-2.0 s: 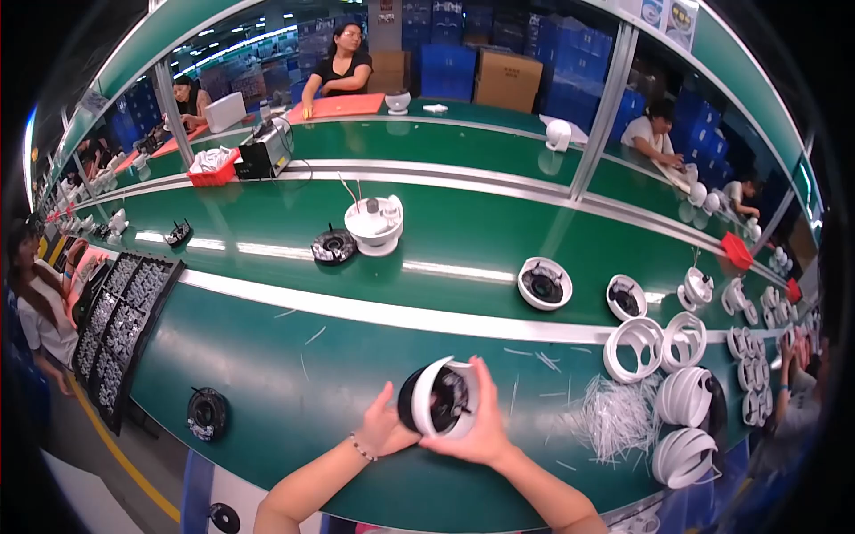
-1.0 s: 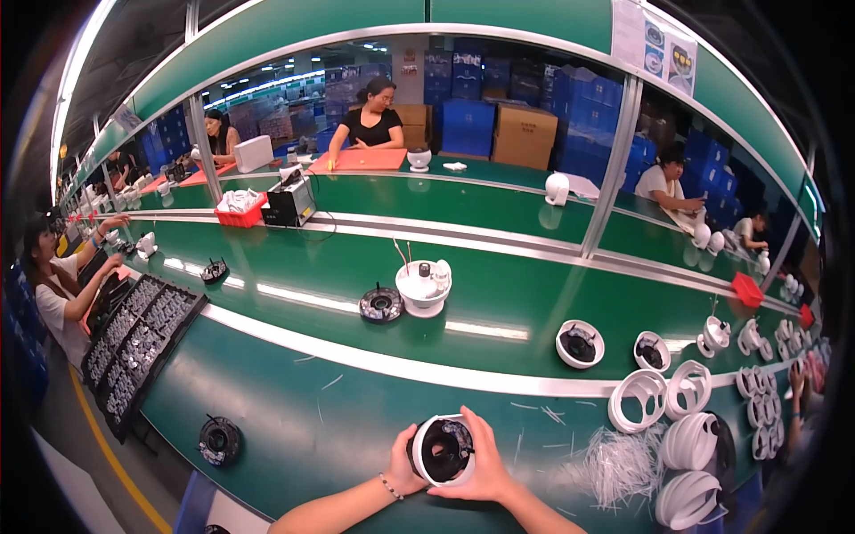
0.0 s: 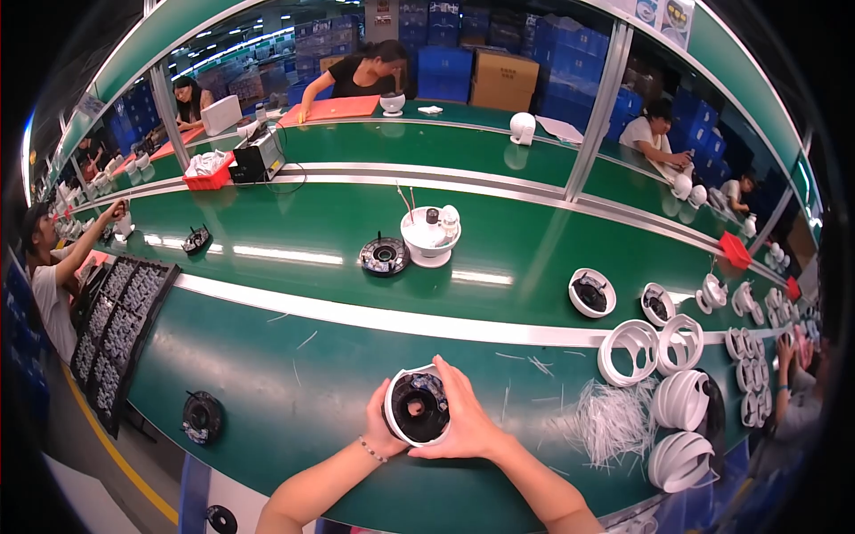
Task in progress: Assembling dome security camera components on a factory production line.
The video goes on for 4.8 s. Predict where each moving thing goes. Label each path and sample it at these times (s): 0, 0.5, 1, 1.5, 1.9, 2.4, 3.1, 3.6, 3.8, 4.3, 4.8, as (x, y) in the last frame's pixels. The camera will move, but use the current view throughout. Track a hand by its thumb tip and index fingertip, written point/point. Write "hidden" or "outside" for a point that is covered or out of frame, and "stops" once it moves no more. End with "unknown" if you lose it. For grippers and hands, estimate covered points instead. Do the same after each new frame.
white plastic housing ring: (418, 406) (408, 390) (399, 397) (380, 398) (363, 390) (333, 369) (338, 374) (387, 275) (376, 252) (419, 250) (419, 250)
black disc with circuit board: (418, 406) (408, 390) (401, 397) (382, 398) (364, 390) (334, 370) (340, 374) (385, 275) (375, 253) (419, 249) (419, 249)
white plastic housing ring: (629, 350) (629, 350) (629, 350) (629, 350) (629, 350) (629, 350) (629, 350) (629, 350) (629, 350) (627, 340) (445, 463)
black disc with circuit board: (383, 256) (383, 256) (383, 256) (383, 256) (383, 256) (383, 256) (383, 256) (383, 256) (383, 256) (516, 251) (422, 283)
left hand: (389, 378)/(426, 373) (384, 363)/(423, 360) (383, 369)/(419, 368) (360, 359)/(411, 372) (354, 369)/(393, 364) (318, 343)/(373, 345) (337, 367)/(371, 356) (344, 261)/(362, 261) (338, 241)/(336, 237) (488, 248)/(472, 233) (404, 316)/(399, 289)
right hand: (415, 451)/(442, 358) (407, 442)/(437, 347) (407, 445)/(417, 361) (393, 443)/(405, 357) (369, 428)/(409, 356) (355, 419)/(375, 328) (354, 419)/(375, 344) (529, 402)/(548, 375) (625, 381)/(633, 383) (651, 357)/(646, 372) (468, 431)/(487, 432)

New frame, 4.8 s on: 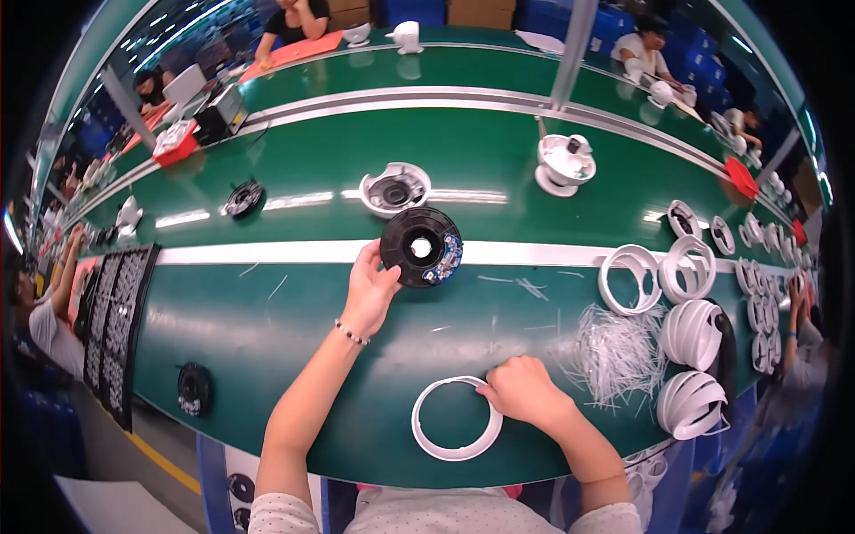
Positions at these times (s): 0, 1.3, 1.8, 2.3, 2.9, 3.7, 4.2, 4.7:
white plastic housing ring: (457, 418) (404, 390) (418, 387) (426, 406) (449, 429) (482, 271) (429, 215) (429, 215)
black disc with circuit board: (421, 247) (381, 432) (405, 430) (430, 448) (466, 465) (490, 272) (427, 215) (427, 215)
white plastic housing ring: (629, 279) (629, 279) (629, 279) (629, 279) (629, 279) (629, 279) (618, 277) (612, 285)
black disc with circuit board: (243, 200) (243, 200) (243, 200) (243, 200) (243, 200) (243, 200) (243, 200) (356, 192)
left hand: (399, 269)/(390, 238) (359, 330)/(416, 325) (379, 332)/(425, 324) (369, 332)/(439, 332) (405, 374)/(437, 345) (433, 225)/(459, 230) (392, 170)/(389, 169) (348, 179)/(334, 168)
right hand: (480, 390)/(500, 389) (402, 417)/(444, 320) (410, 414)/(442, 330) (423, 424)/(446, 332) (430, 426)/(458, 339) (509, 354)/(557, 304) (610, 319)/(613, 300) (605, 318)/(612, 316)

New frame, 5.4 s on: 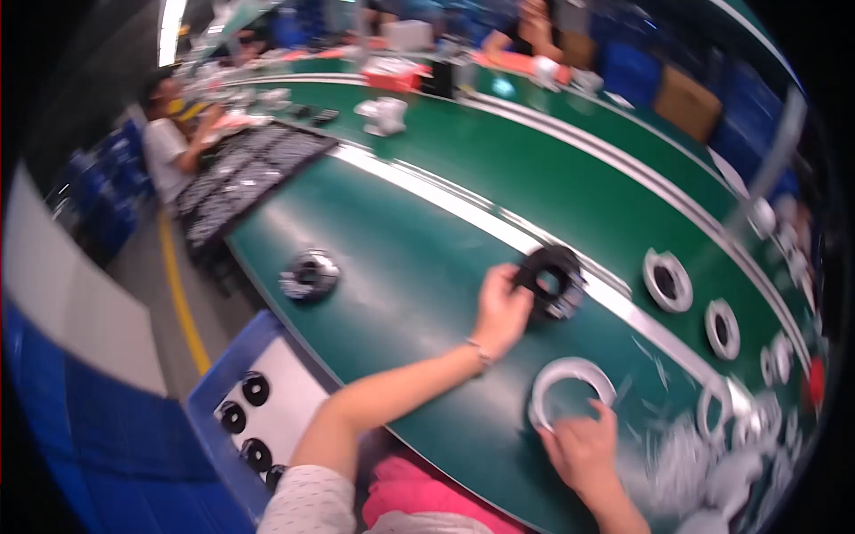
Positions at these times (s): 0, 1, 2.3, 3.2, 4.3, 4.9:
white plastic housing ring: (572, 396) (583, 329) (546, 361) (568, 343) (569, 348) (616, 242)
black disc with circuit board: (549, 282) (576, 323) (542, 295) (567, 341) (571, 347) (615, 242)
left hand: (529, 291)/(523, 269) (556, 349)/(547, 297) (521, 312)/(522, 283) (518, 295)/(563, 321) (559, 321)/(585, 323) (591, 216)/(586, 219)
right hand: (547, 433)/(558, 435) (547, 375)/(621, 301) (514, 401)/(563, 334) (525, 384)/(599, 316) (533, 382)/(613, 317) outside

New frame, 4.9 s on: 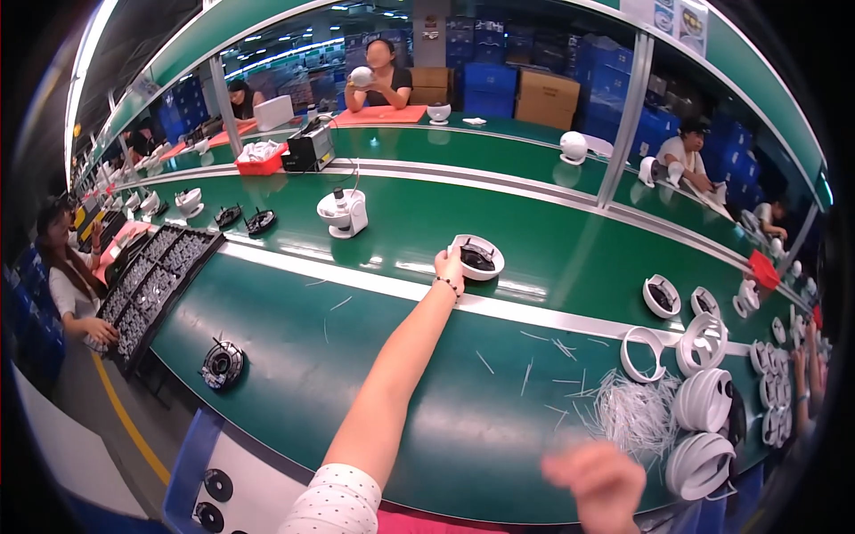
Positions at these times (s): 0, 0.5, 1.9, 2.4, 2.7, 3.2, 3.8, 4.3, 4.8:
white plastic housing ring: (477, 258) (514, 265) stops
black disc with circuit board: (476, 258) (513, 266) stops
white plastic housing ring: (643, 355) (643, 355) (637, 344) (444, 374) (429, 378) (418, 383) (373, 334) (349, 343) (338, 341)
black disc with circuit board: (223, 364) (223, 364) (417, 334) (380, 303) (372, 305) (357, 301) (364, 336) (348, 344) (339, 343)
left hand: (454, 243)/(453, 247) (290, 257)/(287, 244) (398, 338)/(399, 324) (369, 321)/(361, 303) (365, 324)/(356, 304) (358, 323)/(349, 296) (333, 350)/(375, 332) (324, 313)/(365, 317) (315, 313)/(354, 317)
right hand: (571, 502)/(571, 492) outside (631, 364)/(634, 363) (478, 404)/(478, 394) (449, 427)/(448, 354) (426, 425)/(423, 335) (349, 367)/(411, 300) (329, 383)/(380, 305) (317, 380)/(366, 306)

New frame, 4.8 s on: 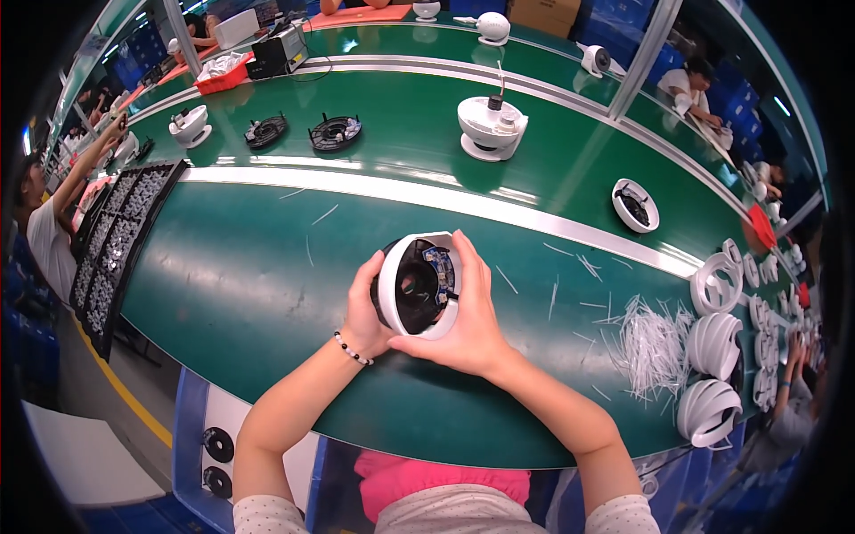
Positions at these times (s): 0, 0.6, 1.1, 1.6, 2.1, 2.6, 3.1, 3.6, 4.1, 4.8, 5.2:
white plastic housing ring: (421, 286) (425, 290) (396, 280) (399, 250) (478, 299) (511, 311) (623, 272) (490, 157) (537, 154) stops
black disc with circuit board: (414, 286) (416, 294) (385, 286) (386, 249) (469, 297) (510, 310) (620, 272) (488, 156) (536, 154) stops
black disc with circuit board: (335, 133) (335, 133) (335, 133) (335, 133) (335, 133) (335, 133) (335, 133) (335, 133) (413, 131) (422, 193) (366, 212)
white plastic housing ring: hidden hidden hidden hidden hidden hidden hidden (686, 392) (686, 392) (693, 400) (677, 314)
few thin white strips: (319, 219) (319, 219) (319, 219) (319, 219) (282, 215) (285, 233) (526, 292) stops
left hand: (377, 250)/(428, 250) (394, 245)/(447, 248) (381, 247)/(420, 240) (333, 209)/(368, 211) (266, 208)/(271, 199) (277, 258)/(277, 232) (475, 203)/(481, 159) (379, 233)/(383, 208) (398, 131)/(375, 124) (386, 201)/(379, 178) (362, 233)/(347, 208)
right hand: (399, 341)/(458, 239) (423, 340)/(458, 231) (394, 316)/(437, 222) (428, 299)/(414, 286) (489, 354)/(483, 344) (506, 360)/(505, 349) (598, 304)/(617, 290) (483, 180)/(482, 175) (580, 237)/(584, 222) (690, 387)/(686, 402) (652, 355)/(645, 360)

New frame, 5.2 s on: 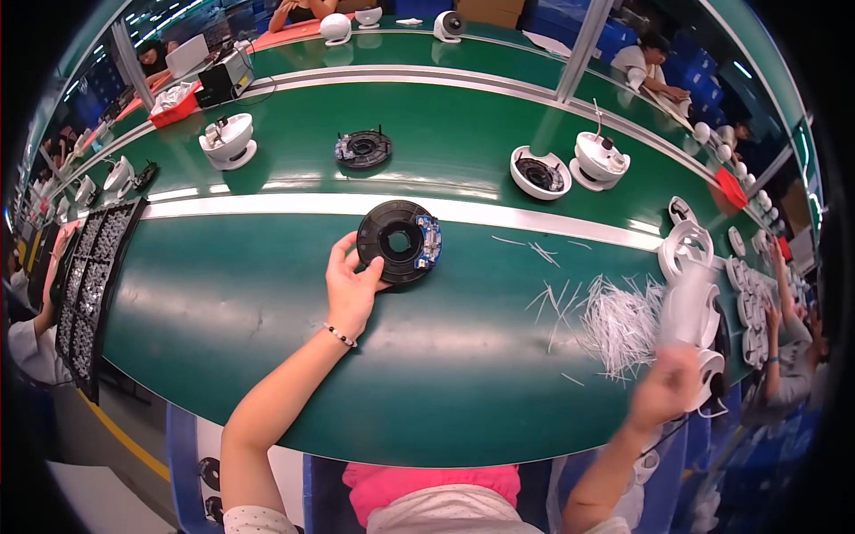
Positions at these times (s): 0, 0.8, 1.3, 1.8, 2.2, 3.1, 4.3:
black disc with circuit board: (398, 242) (390, 238) (377, 277) (355, 280) (325, 266) hidden (289, 157)
white plastic housing ring: (687, 310) (482, 263) (376, 273) (354, 278) (325, 265) (286, 157) (286, 157)
black disc with circuit board: (362, 150) (362, 150) (362, 150) (362, 150) (362, 150) (362, 150) (234, 245)
white plastic housing ring: hidden (677, 385) (677, 385) (677, 385) (677, 385) (666, 399) (306, 343)
left hand: (381, 259)/(362, 234) (375, 262)/(350, 233) (317, 241)/(389, 248) (309, 245)/(370, 245) (278, 239)/(332, 228) (307, 134)/(313, 107) (265, 241)/(264, 221)
right hand: (666, 348)/(660, 353) (459, 286)/(509, 232) (353, 322)/(421, 233) (334, 330)/(391, 229) (300, 317)/(369, 227) (648, 400)/(653, 397) (330, 378)/(304, 290)

